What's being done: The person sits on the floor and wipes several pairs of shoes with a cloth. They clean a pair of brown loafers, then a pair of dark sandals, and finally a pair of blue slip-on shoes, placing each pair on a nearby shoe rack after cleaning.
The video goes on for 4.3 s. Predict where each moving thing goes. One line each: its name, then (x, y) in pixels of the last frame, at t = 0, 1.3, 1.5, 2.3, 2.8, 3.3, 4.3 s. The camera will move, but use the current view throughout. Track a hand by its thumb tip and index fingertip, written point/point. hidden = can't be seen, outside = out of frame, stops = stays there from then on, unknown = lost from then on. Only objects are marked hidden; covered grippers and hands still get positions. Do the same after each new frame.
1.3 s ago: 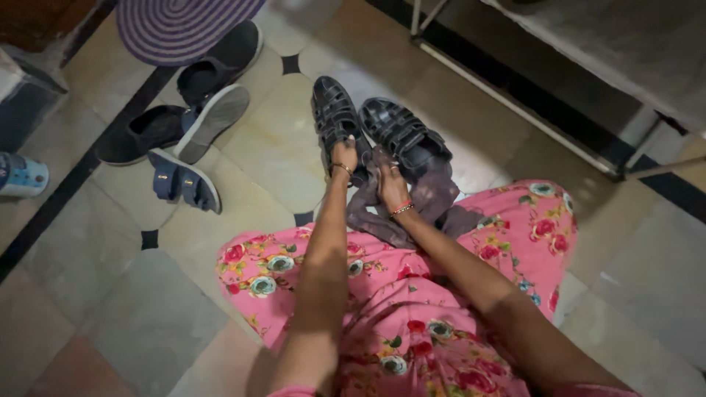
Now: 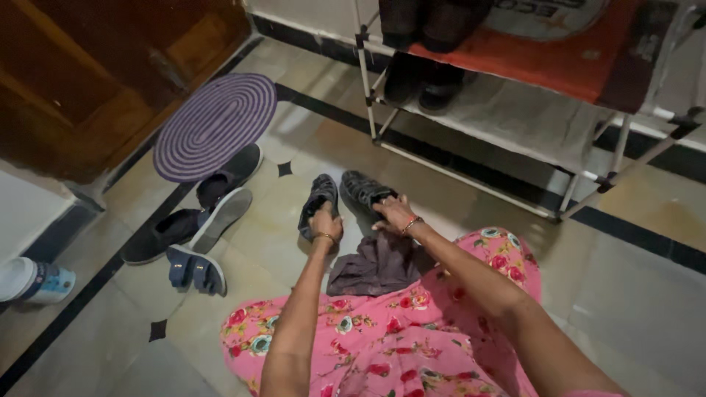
black leather sandal: (320, 204) (512, 38) (530, 2) (531, 2) outside hidden hidden
black leather sandal: (368, 195) (606, 32) (622, 10) (610, 4) (608, 1) hidden hidden
dark purple-grey cloth: (375, 267) (375, 267) (375, 267) (375, 267) (375, 267) (375, 267) (403, 267)
left hand: (341, 217)/(330, 206) (501, 96)/(531, 66) (534, 47)/(553, 24) (548, 32)/(557, 14) (553, 38)/(559, 6) (528, 49)/(524, 50) (197, 261)/(181, 263)
right hand: (375, 229)/(375, 211) (536, 94)/(557, 74) (562, 56)/(582, 39) (567, 29)/(582, 3) (561, 34)/(581, 7) (543, 39)/(562, 6) (361, 257)/(354, 238)

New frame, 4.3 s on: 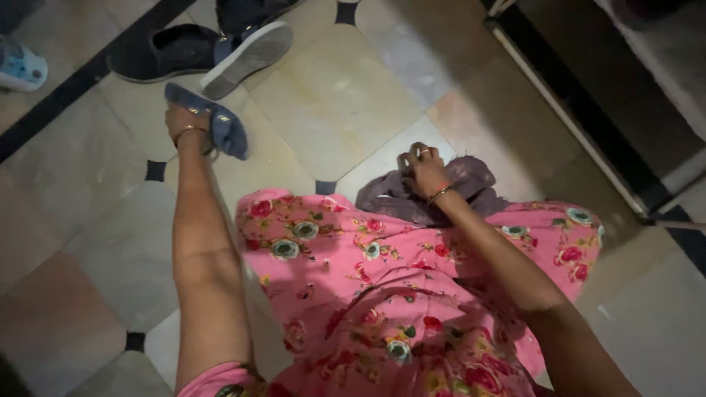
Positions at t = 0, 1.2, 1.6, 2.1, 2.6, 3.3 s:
dark purple-grey cloth: (432, 194) (455, 193) (453, 185) (436, 187) stops
blue two-strap sandal: (212, 121) (407, 123) (404, 127) (406, 124) (403, 115) (404, 115)
left hand: (206, 112)/(185, 107) (395, 101)/(402, 91) (387, 118)/(408, 110) (400, 115)/(404, 110) (391, 118)/(403, 101) (393, 119)/(398, 107)
right hand: (405, 180)/(404, 155) (484, 183)/(487, 174) (475, 96)/(481, 91) (417, 115)/(412, 96) (428, 131)/(416, 107) (417, 119)/(401, 102)

